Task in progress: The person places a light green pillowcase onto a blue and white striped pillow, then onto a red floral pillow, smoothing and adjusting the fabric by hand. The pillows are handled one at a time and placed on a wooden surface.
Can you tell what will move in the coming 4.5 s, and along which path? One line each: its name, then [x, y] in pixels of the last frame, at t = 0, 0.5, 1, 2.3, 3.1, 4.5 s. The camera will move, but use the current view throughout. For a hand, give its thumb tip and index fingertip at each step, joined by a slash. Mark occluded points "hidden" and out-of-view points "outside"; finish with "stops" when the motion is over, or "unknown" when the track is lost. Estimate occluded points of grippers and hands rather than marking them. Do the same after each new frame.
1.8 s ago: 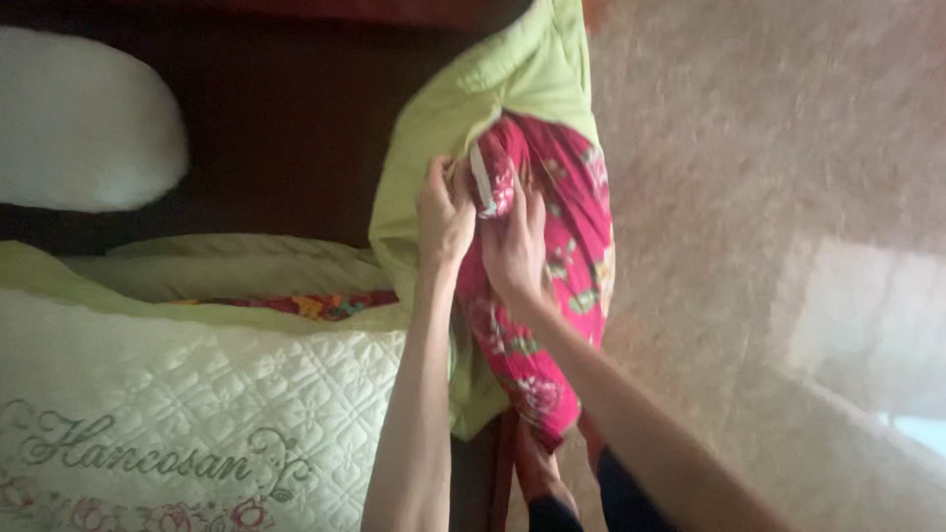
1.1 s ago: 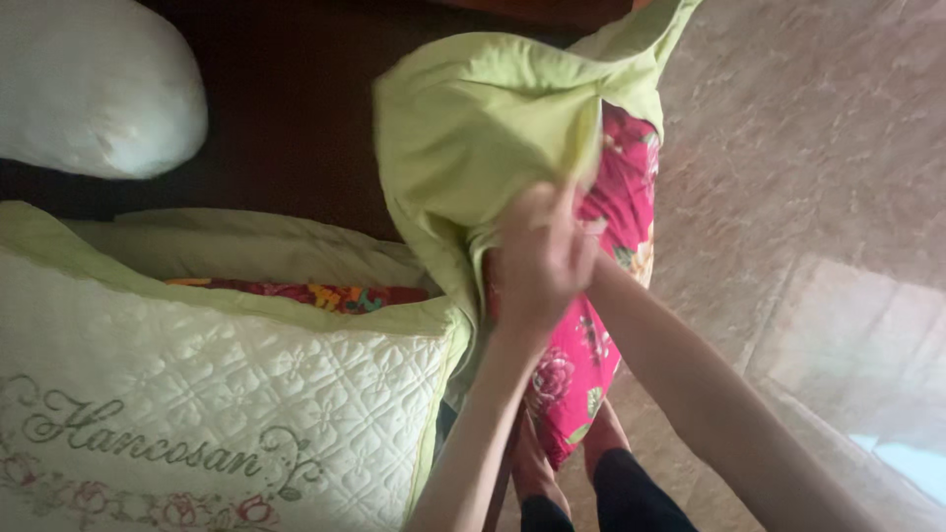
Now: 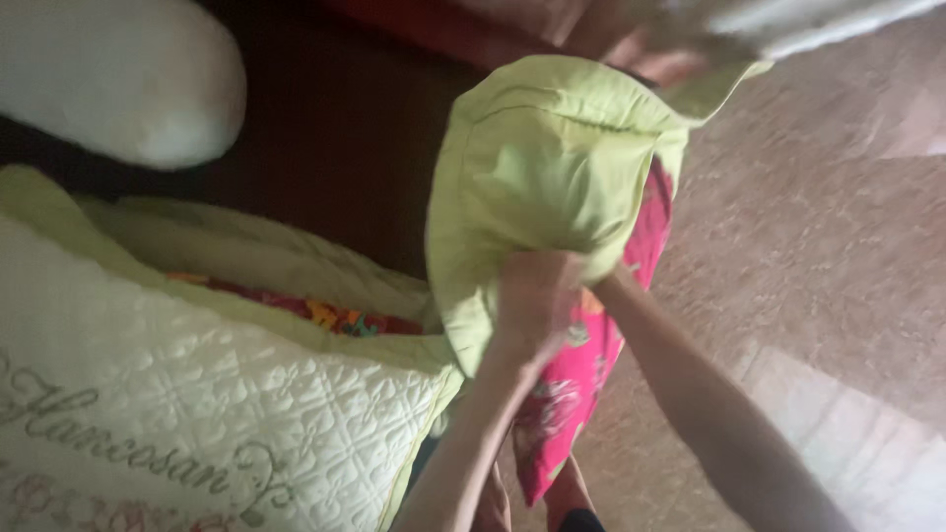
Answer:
light green pillowcase: [540, 170] [494, 113] [487, 114] [536, 98] [550, 83] [635, 131]
red floral pillow: [591, 303] [559, 270] [589, 258] [586, 281] [596, 257] [641, 311]
left hand: [587, 284]/[589, 262] [482, 282]/[416, 256] [520, 295]/[510, 303] [588, 209]/[593, 153] [583, 186]/[599, 135] [618, 156]/[603, 142]
right hand: [528, 220]/[540, 178] [485, 169]/[490, 121] [493, 209]/[493, 175] [620, 197]/[640, 176] [640, 154]/[671, 135] [646, 285]/[661, 234]

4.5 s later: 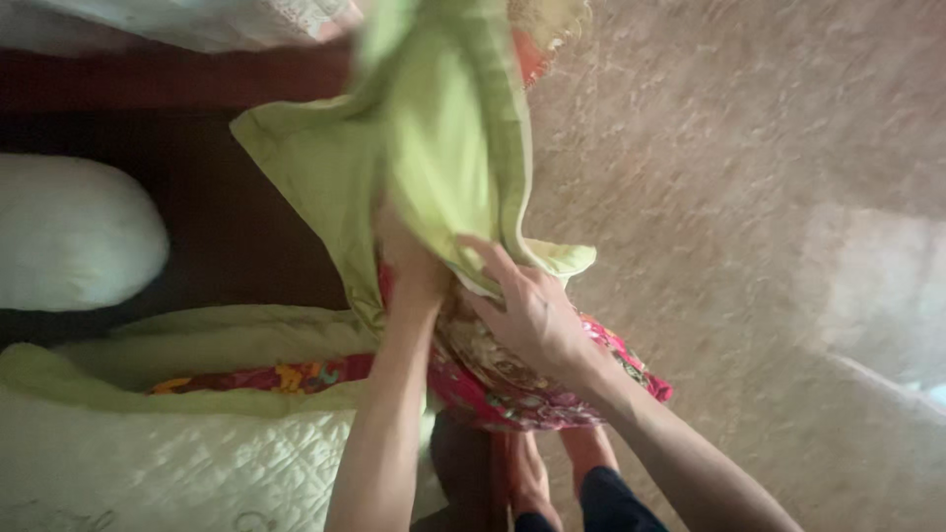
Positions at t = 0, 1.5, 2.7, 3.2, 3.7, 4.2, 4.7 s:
light green pillowcase: [414, 148] [292, 199] [289, 266] [341, 216] [374, 215] [393, 209] [252, 175]
red floral pillow: [495, 318] [449, 266] [443, 259] [448, 321] [482, 326] [475, 370] [401, 291]
left hand: [427, 170]/[417, 158] [489, 255]/[478, 228] [277, 377]/[263, 369] [276, 266]/[264, 237] [240, 244]/[206, 221] [303, 303]/[332, 289] [354, 300]/[353, 281]
right hand: [470, 300]/[465, 244] [549, 224]/[544, 201] [341, 288]/[328, 269] [346, 226]/[337, 193] [379, 217]/[374, 177] [353, 194]/[351, 145] [304, 247]/[303, 183]

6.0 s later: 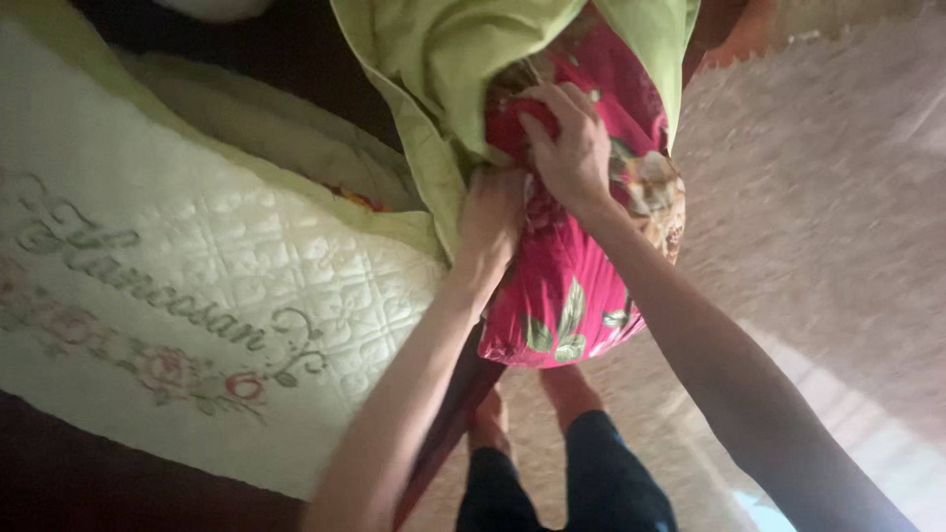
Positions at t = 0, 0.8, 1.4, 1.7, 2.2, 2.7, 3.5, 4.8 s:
light green pillowcase: [473, 59] [462, 83] [466, 113] [509, 96] [494, 84] [510, 109] [500, 137] [606, 50]
red floral pillow: [576, 192] [567, 198] [598, 237] [590, 205] [608, 190] [642, 220] [629, 217] [532, 202]
left hand: [521, 182]/[514, 180] [504, 220]/[514, 220] [529, 326]/[529, 313] [519, 266]/[517, 258] [537, 344]/[527, 316] [551, 368]/[539, 364] [612, 342]/[643, 316] [547, 242]/[534, 165]
right hand: [530, 114]/[534, 92] [473, 198]/[467, 161] [521, 112]/[534, 74] [534, 111]/[560, 78] [472, 182]/[468, 146] [564, 310]/[561, 278] [574, 277]/[565, 252] [543, 218]/[554, 193]

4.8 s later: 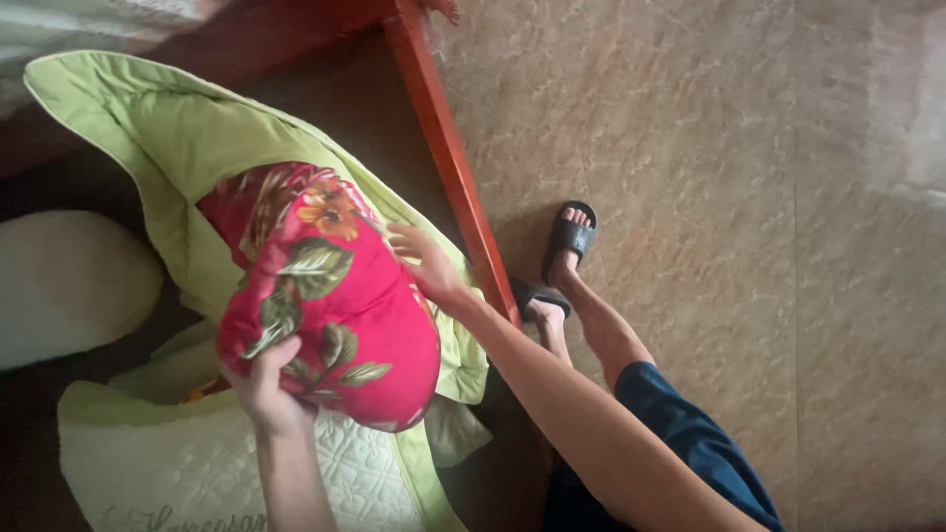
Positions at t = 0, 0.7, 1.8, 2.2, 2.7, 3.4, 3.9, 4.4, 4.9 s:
light green pillowcase: [236, 170] [245, 192] [302, 202] [316, 190] [313, 194] [325, 195] [329, 192] [320, 238] [314, 271]
red floral pillow: [325, 288] [342, 261] [334, 250] [369, 201] [354, 197] [339, 192] [342, 184] [351, 226] [374, 227]
left hand: [289, 346]/[248, 302] [417, 300]/[404, 277] [463, 259]/[452, 242] [490, 218]/[483, 177] [487, 224]/[475, 197] [477, 269]/[478, 230] [460, 251]/[468, 230] [485, 313]/[472, 321] [399, 323]/[352, 348]
right hand: [387, 261]/[389, 229] [418, 218]/[427, 216] [396, 275]/[384, 272] [490, 190]/[498, 176] [483, 188]/[479, 191] [502, 236]/[507, 235] [489, 248]/[491, 270] [450, 281]/[437, 254] [421, 270]/[409, 263]

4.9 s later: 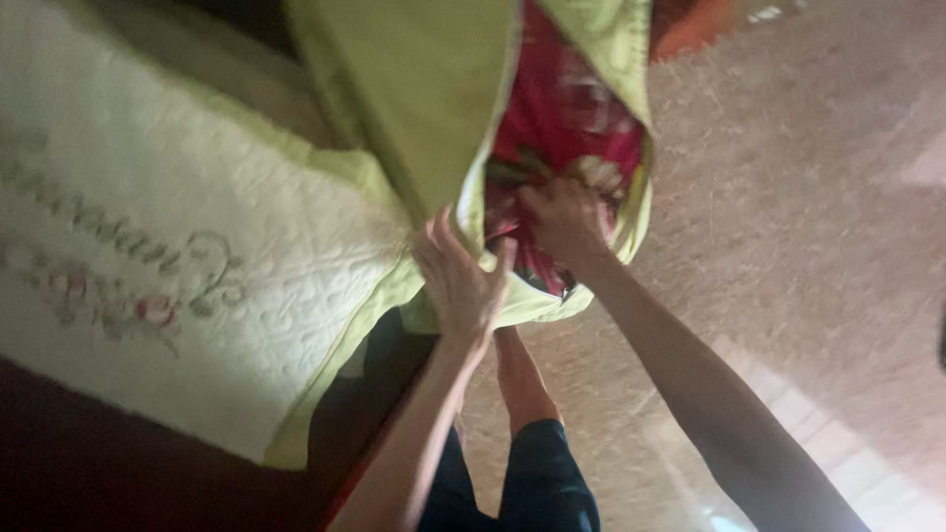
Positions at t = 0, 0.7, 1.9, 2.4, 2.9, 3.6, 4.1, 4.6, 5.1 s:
light green pillowcase: [473, 118] [532, 120] [600, 223] [623, 294] [627, 207] [674, 275] [615, 201] [547, 165] [454, 223]
red floral pillow: [562, 155] [564, 216] [574, 317] [618, 305] [647, 286] [655, 372] [571, 293] [543, 259] [477, 301]
left hand: [499, 239]/[444, 211] [472, 275]/[457, 253] [532, 253]/[363, 181] outside [725, 346]/[771, 348] outside [562, 210]/[557, 158] [458, 241]/[437, 165] [361, 281]/[370, 257]
right hand: [524, 216]/[522, 200] [474, 275]/[478, 270] [610, 193]/[630, 175] [598, 217]/[620, 195] [545, 204]/[567, 173] [557, 222]/[583, 185] [550, 229]/[570, 190] [489, 254]/[505, 223] [569, 251]/[578, 220]

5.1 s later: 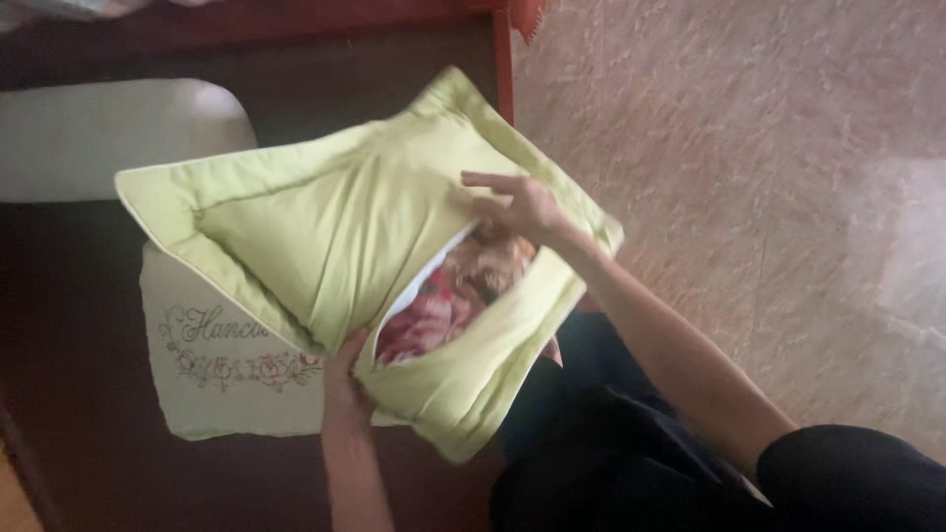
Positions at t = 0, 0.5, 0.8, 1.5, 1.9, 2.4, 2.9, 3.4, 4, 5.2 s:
light green pillowcase: [392, 259] [389, 268] [392, 250] [398, 266] [384, 253] [387, 252] [405, 260] [376, 246] [342, 294] [392, 273]
red floral pillow: [451, 296] [458, 327] [461, 335] [465, 312] [498, 264] [471, 266] [473, 264] [454, 257] [422, 303] [480, 280]
left hand: [358, 337]/[363, 319] [369, 245]/[332, 208] [353, 183]/[350, 184] [285, 233]/[270, 259] [491, 300]/[485, 279] [452, 306]/[450, 285] [475, 296]/[465, 306] [461, 349]/[448, 348] [382, 406]/[347, 394] [469, 355]/[456, 347]
right hand: [488, 213]/[479, 188] [470, 269]/[463, 256] [528, 279]/[533, 274] [540, 255]/[538, 247] [534, 252]/[555, 242] [576, 218]/[576, 228] [539, 197]/[546, 213] [433, 336]/[421, 311] [418, 358]/[416, 346] [539, 173]/[547, 165]

